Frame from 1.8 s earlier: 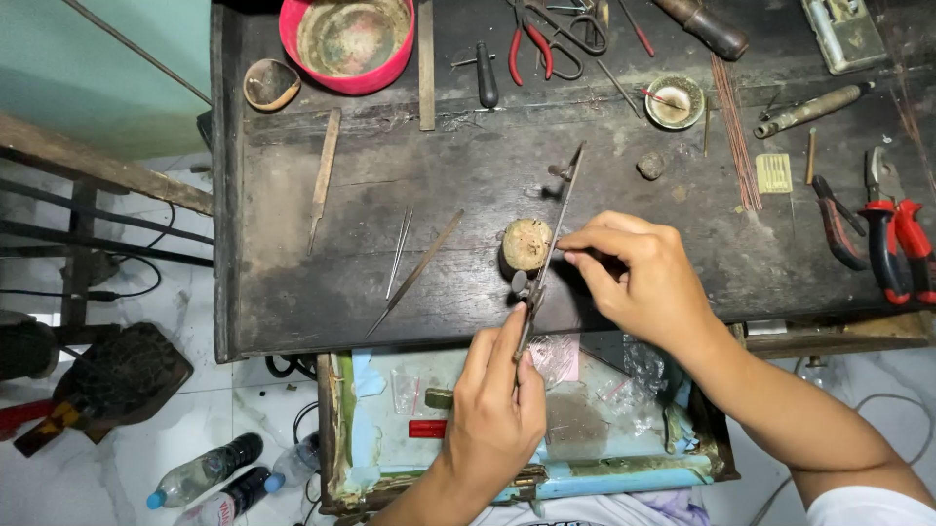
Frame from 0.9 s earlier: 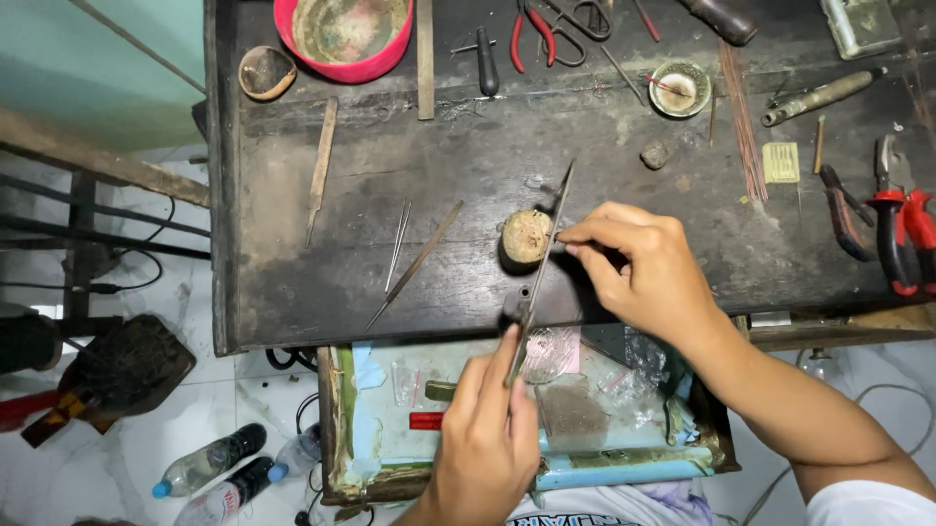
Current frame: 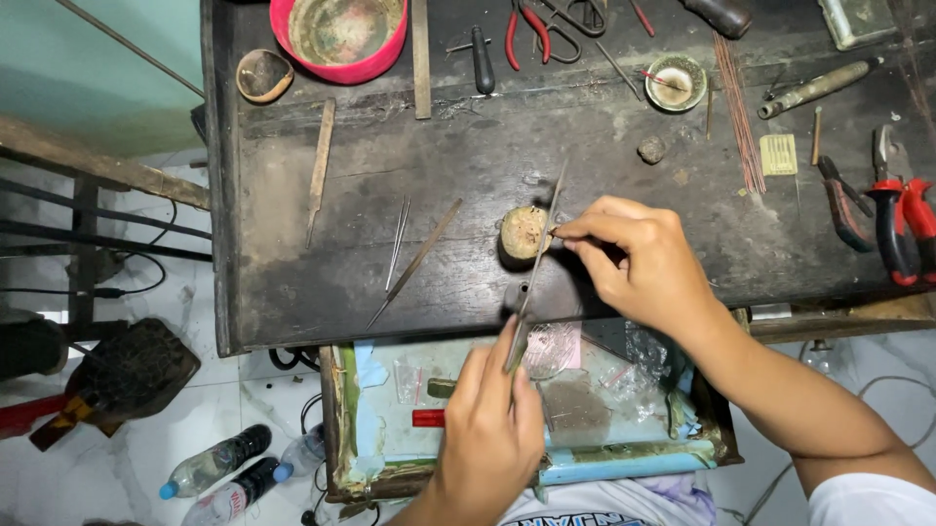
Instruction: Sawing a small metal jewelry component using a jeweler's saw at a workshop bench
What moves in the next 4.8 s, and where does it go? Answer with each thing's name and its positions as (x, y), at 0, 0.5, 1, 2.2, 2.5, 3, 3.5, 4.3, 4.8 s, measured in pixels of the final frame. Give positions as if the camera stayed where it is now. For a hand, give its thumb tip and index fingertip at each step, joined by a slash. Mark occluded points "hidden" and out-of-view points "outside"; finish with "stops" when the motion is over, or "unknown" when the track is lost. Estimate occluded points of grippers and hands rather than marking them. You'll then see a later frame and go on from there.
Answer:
jeweler's saw: (535, 267) (542, 243) (547, 234) (542, 238) (540, 242) (541, 243) (534, 265) (520, 273) (438, 262)
small metal jewelry piece: (553, 234) (552, 234) (553, 232) (550, 233) (551, 234) (552, 234) (552, 233) (573, 225) (567, 226)
left hand: (520, 371)/(516, 318) (525, 339)/(522, 285) (530, 321)/(527, 268) (530, 327)/(529, 272) (527, 337)/(526, 285) (527, 333)/(526, 281) (517, 369)/(518, 314) (506, 374)/(507, 331) (468, 344)/(452, 315)
right hand: (570, 239)/(558, 238) (570, 239)/(558, 238) (569, 239)/(559, 238) (569, 239)/(557, 238) (570, 239)/(558, 238) (571, 240)/(556, 237) (571, 241)/(556, 239) (591, 225)/(575, 220) (590, 237)/(577, 234)

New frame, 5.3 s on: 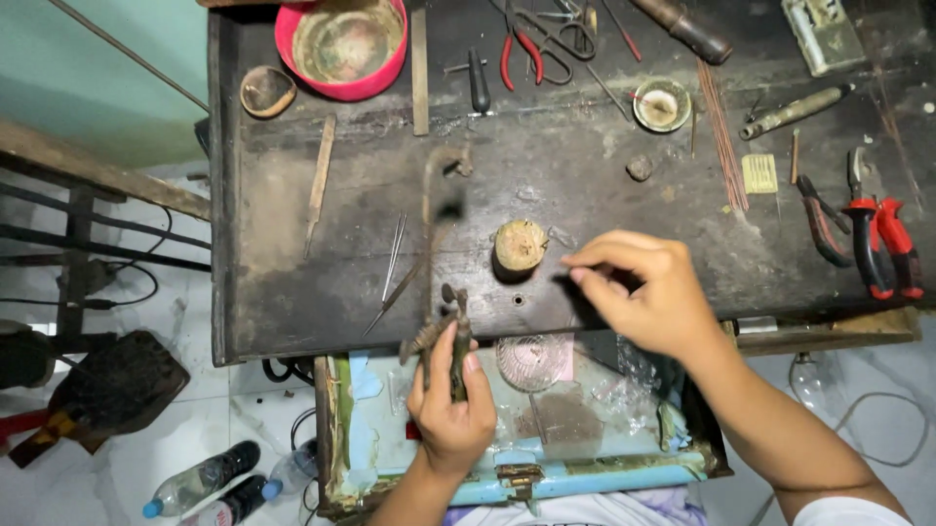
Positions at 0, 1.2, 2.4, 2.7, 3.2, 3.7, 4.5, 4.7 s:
jeweler's saw: (436, 272) (536, 277) (533, 261) (535, 259) (527, 273) (534, 253) (531, 260) (526, 282)
small metal jewelry piece: (563, 264) (540, 226) (544, 246) stops
left hand: (469, 358)/(453, 329) (514, 380)/(511, 324) (513, 356)/(511, 309) (518, 355)/(512, 305) (514, 373)/(513, 319) (522, 338)/(521, 287) (520, 352)/(521, 300) (513, 385)/(511, 329)
right hand: (577, 270)/(566, 267) (552, 229)/(551, 234) (559, 254)/(552, 251) stops

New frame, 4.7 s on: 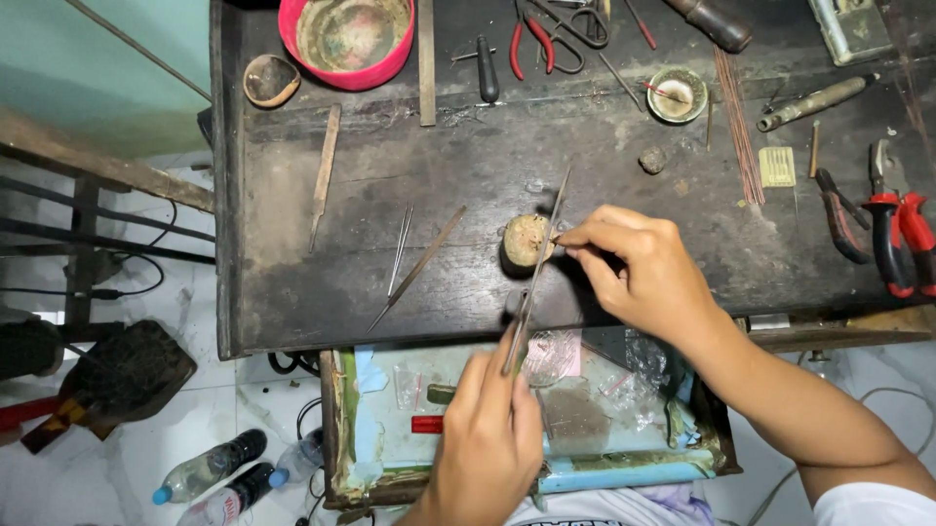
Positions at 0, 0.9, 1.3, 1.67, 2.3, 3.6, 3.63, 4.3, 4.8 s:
jeweler's saw: (535, 276) (537, 265) (537, 264) (533, 275) (537, 272) (349, 280) (348, 280) (357, 273) (443, 279)
left hand: (521, 382)/(520, 325) (523, 363)/(525, 310) (521, 360)/(523, 306) (522, 367)/(521, 311) (522, 380)/(522, 323) (403, 340)/(385, 310) (403, 340)/(385, 310) (411, 340)/(392, 311) (461, 373)/(443, 345)
right hand: (573, 247)/(561, 246) (573, 247)/(561, 244) (572, 248)/(560, 245) (572, 248)/(561, 245) (572, 248)/(560, 245) (498, 376)/(489, 374) (496, 375)/(487, 374) (495, 371)/(480, 370) (555, 356)/(552, 356)

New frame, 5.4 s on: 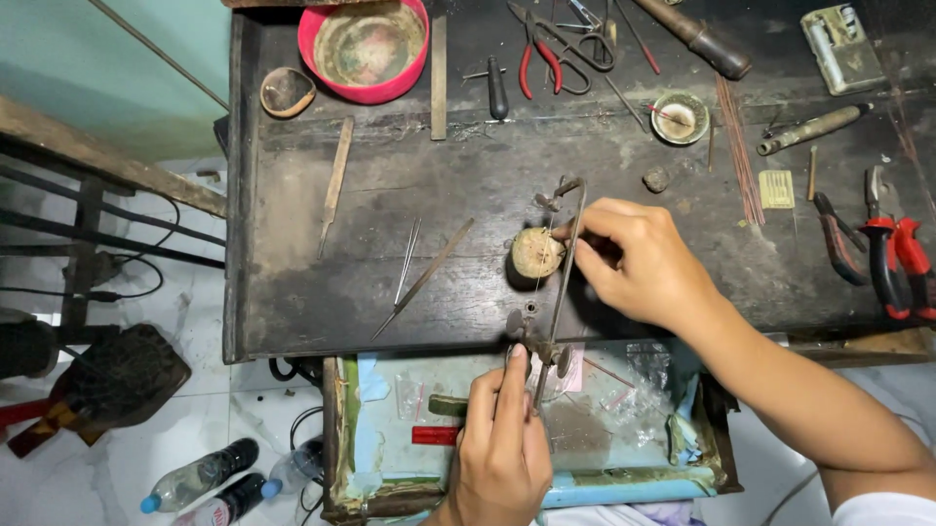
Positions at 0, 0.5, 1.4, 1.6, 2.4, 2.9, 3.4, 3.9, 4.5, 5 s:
jeweler's saw: (556, 300) (553, 298) (551, 288) (552, 278) (556, 260) (559, 258) (554, 272) (546, 297) (557, 250) (551, 276)
small metal jewelry piece: (557, 232) (557, 233) (555, 234) (557, 232) (564, 254) stops
left hand: (519, 405)/(518, 351) (517, 406)/(518, 348) (524, 393)/(523, 335) (525, 387)/(524, 329) (529, 360)/(529, 311) (534, 356)/(533, 306) (536, 374)/(532, 320) (528, 403)/(525, 343) (540, 343)/(541, 292) (533, 373)/(534, 318)
right hand: (577, 240)/(582, 248) (573, 240)/(576, 241) (570, 237)/(572, 242) (570, 237)/(570, 242) (581, 261)/(573, 257) stops

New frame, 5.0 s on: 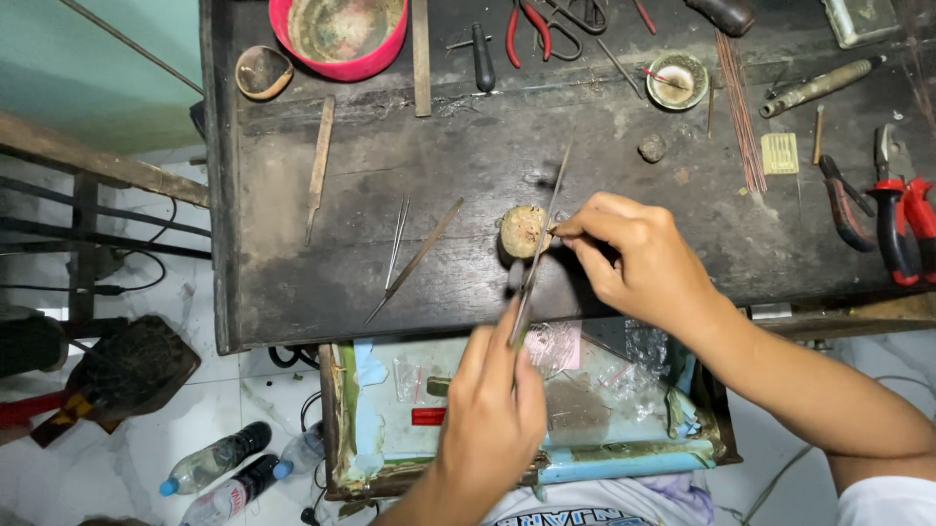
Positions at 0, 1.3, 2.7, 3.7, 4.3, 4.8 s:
jeweler's saw: (537, 256) (529, 263) (528, 268) (453, 262) (446, 260) (529, 265)
small metal jewelry piece: (553, 231) (552, 231) (555, 224) (531, 227) (531, 323) (554, 219)
left hand: (521, 355)/(520, 300) (515, 365)/(517, 311) (511, 362)/(511, 313) (479, 347)/(462, 315) (479, 347)/(462, 319) (511, 377)/(498, 331)
right hand: (571, 236)/(561, 233) (569, 236)/(558, 233) (573, 228)/(564, 226) (539, 231)/(545, 232) (550, 328)/(548, 327) (579, 222)/(565, 219)

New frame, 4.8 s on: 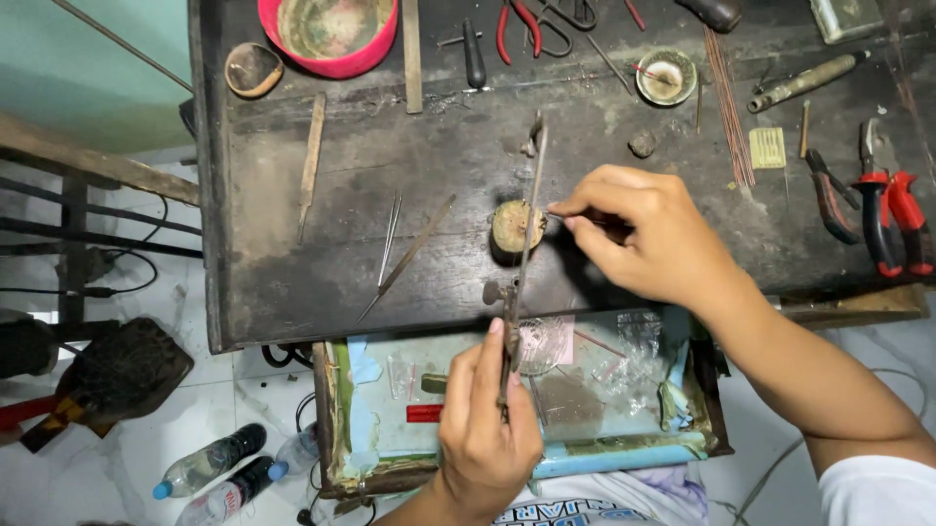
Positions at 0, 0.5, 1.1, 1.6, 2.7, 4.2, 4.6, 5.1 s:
jeweler's saw: (524, 260) (538, 259) (532, 250) (533, 246) (535, 236) (528, 257) (529, 255) (526, 265)
left hand: (507, 372)/(494, 327) (506, 373)/(503, 318) (507, 363)/(503, 307) (512, 358)/(506, 301) (513, 339)/(509, 290) (516, 356)/(512, 300) (516, 359)/(512, 300) (511, 372)/(507, 318)
right hand: (573, 217)/(559, 215) (552, 210)/(556, 211) (552, 211)/(551, 210) (551, 206)/(552, 215) (558, 232)/(552, 229) stops

